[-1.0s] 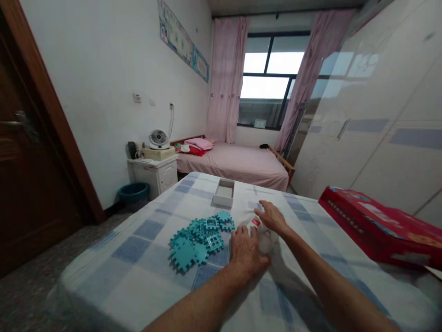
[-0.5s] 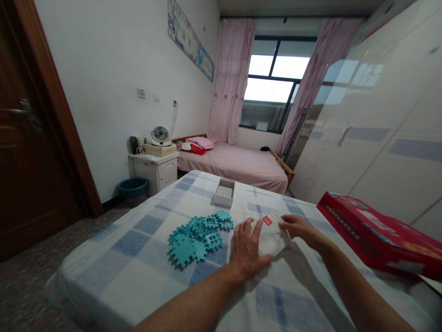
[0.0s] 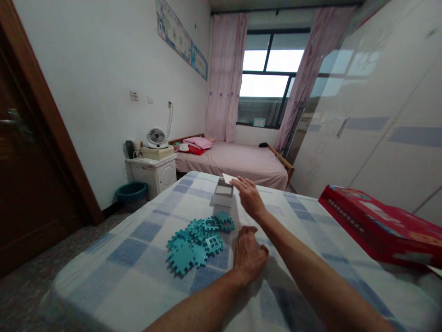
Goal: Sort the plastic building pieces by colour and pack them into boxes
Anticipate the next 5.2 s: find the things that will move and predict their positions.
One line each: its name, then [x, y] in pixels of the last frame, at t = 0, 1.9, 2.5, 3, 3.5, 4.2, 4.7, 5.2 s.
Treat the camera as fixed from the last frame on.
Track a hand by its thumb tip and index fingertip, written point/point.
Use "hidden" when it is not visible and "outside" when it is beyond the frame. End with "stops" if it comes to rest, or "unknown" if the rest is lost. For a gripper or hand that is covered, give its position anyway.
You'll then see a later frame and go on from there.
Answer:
white card with red label: [230, 179] [222, 188] stops
white printed card with QR code: hidden outside outside [328, 266] [277, 229] [297, 253] [291, 252] [295, 257]
small white box: hidden hidden hidden [290, 261] [219, 220] [187, 217] [193, 207] [198, 197]
bunch of green building pieces: hidden hidden hidden [272, 233] [221, 201] [201, 215] [205, 230] [210, 247]
left hand: [261, 248]/[256, 232] [256, 246]/[259, 236] [262, 250]/[269, 241] [254, 223]/[268, 230] [209, 204]/[231, 201] [191, 196]/[197, 209] unknown
right hand: [240, 191]/[228, 183] outside unknown

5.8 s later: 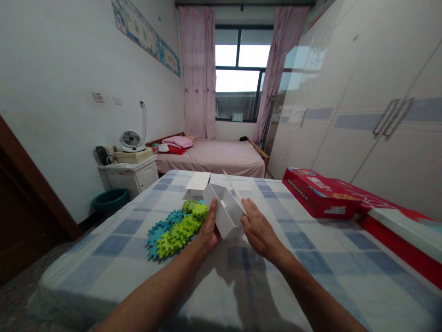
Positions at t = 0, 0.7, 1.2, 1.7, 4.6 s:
white printed card with QR code: [235, 192] [240, 215] [242, 187] [221, 177] [221, 177]
small white box: [224, 210] [229, 217] [238, 193] [220, 184] [220, 184]
left hand: [217, 199]/[229, 200] [224, 206]/[243, 210] [236, 217]/[237, 220] [234, 215]/[238, 218] [244, 225]/[244, 224]
right hand: [238, 216]/[235, 202] [247, 225]/[241, 218] [245, 192]/[244, 193] unknown

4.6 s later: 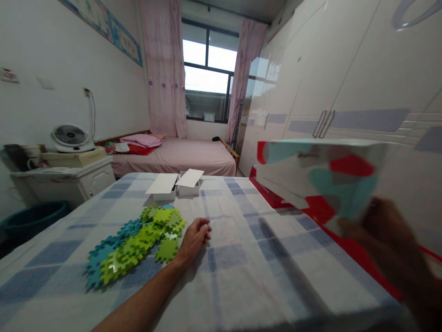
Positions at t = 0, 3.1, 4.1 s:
bright red open box: [369, 263] [189, 184] [144, 199]
left hand: [210, 226]/[211, 224] [165, 230]/[168, 228] [129, 227]/[130, 220]

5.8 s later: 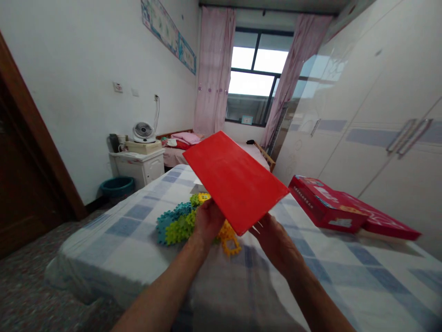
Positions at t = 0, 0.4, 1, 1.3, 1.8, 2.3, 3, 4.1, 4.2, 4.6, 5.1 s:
bright red open box: [236, 181] [290, 176] [262, 180] [254, 183] [258, 184] stops
bunch of yellow building pieces: [227, 236] [218, 218] [218, 218] [218, 218] [209, 217] [212, 212] [212, 219] [208, 222] stops
left hand: [215, 199]/[220, 191] [268, 244]/[272, 237] [246, 239]/[247, 235] [244, 237]/[248, 232] [229, 224]/[231, 223] [227, 234]/[227, 236] [212, 218]/[207, 218] [258, 231]/[261, 230] stops
right hand: [269, 214]/[255, 208] [295, 200]/[303, 190] [264, 193]/[261, 188] [262, 195]/[262, 181] [267, 226]/[265, 217] [267, 226]/[264, 218] [267, 226]/[264, 220] [313, 208]/[314, 201] [320, 209]/[321, 202] [326, 207]/[325, 206] [334, 211]/[333, 213]

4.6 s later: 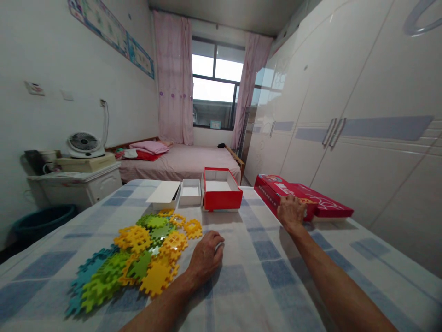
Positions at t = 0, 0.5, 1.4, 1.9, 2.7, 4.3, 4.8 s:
large dark red printed carton: [283, 197] [283, 202] [287, 234] [286, 232] [282, 236] [326, 287] [340, 279]
bunch of orange building pieces: hidden hidden hidden hidden hidden [316, 287] [342, 296]
left hand: [222, 245]/[226, 244] [221, 246]/[227, 246] [266, 257]/[280, 239] [256, 249]/[272, 245] [264, 251]/[279, 248] [276, 254]/[269, 250] [248, 252]/[243, 226]
right hand: [284, 202]/[284, 202] [290, 206]/[290, 207] [289, 261]/[277, 246] [286, 260]/[271, 253] [294, 242]/[280, 238] outside unknown

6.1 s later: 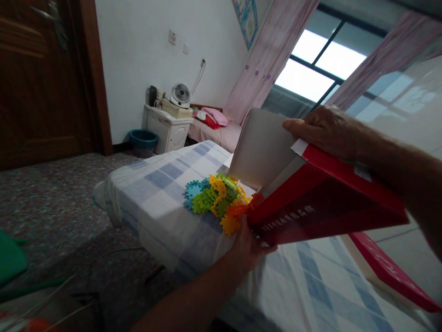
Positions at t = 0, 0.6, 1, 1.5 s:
large dark red printed carton: [311, 198] [297, 192] [310, 180] [300, 190]
bunch of orange building pieces: [243, 210] [235, 211] [234, 208] [233, 213]
left hand: [244, 213]/[262, 214] [245, 210]/[265, 215] [245, 208]/[264, 211] [251, 214]/[271, 217]
right hand: [285, 121]/[315, 143] [269, 123]/[296, 135] [277, 104]/[302, 130] [271, 126]/[294, 137]

